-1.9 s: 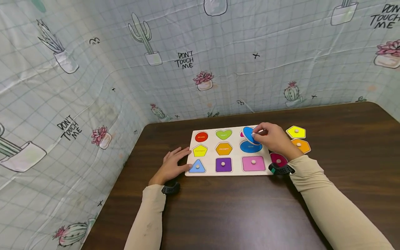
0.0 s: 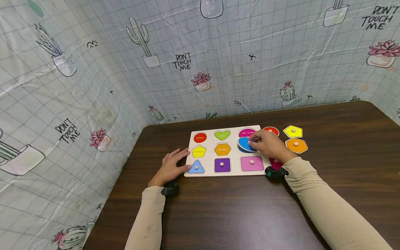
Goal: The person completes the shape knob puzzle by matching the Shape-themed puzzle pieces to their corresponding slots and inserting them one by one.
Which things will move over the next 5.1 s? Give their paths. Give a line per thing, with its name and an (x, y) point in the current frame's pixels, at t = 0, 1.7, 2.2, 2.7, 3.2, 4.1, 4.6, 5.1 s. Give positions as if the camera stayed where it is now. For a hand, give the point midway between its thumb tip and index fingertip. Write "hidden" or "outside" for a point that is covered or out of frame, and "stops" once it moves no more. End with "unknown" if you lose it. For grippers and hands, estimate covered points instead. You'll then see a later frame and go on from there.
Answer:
right hand: (250, 143) (249, 144) (249, 144) (251, 141) (270, 130) (296, 133) (296, 138) (294, 142)

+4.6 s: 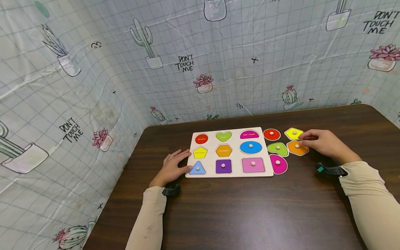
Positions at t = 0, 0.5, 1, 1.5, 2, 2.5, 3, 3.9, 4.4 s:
orange hexagon puzzle piece: (298, 148) (298, 148) (298, 147) (299, 147) (299, 146) (299, 145) (300, 144) (302, 140) (305, 135)
right hand: (297, 141) (295, 145) (295, 146) (296, 146) (298, 145) (299, 144) (299, 142) (301, 138) (303, 132)

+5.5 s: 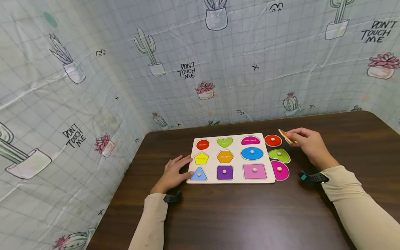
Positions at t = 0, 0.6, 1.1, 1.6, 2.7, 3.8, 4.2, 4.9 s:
orange hexagon puzzle piece: (286, 136) (279, 133) (267, 134) (256, 132) (236, 146) (231, 151) (228, 154) (226, 156)
right hand: (287, 133) (280, 131) (268, 132) (257, 130) (236, 145) (232, 150) (230, 153) (226, 154)

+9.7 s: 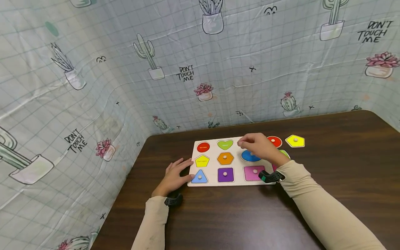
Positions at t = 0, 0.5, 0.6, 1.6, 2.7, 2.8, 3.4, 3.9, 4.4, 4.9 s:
right hand: (240, 143) (258, 134) (263, 132) (292, 129) (294, 136) (294, 136) (294, 138) (295, 138) (295, 137) (295, 134)

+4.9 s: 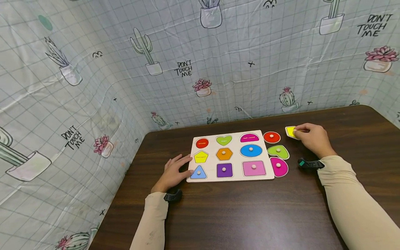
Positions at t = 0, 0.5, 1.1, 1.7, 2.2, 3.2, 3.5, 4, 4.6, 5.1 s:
yellow pentagon puzzle piece: (292, 133) (292, 126) (285, 124) (271, 130) (264, 134) (244, 143) (237, 143) (227, 143) (219, 147) (209, 152)
right hand: (293, 130) (292, 123) (285, 122) (272, 126) (264, 130) (244, 142) (237, 142) (229, 141) (220, 146) (210, 151)

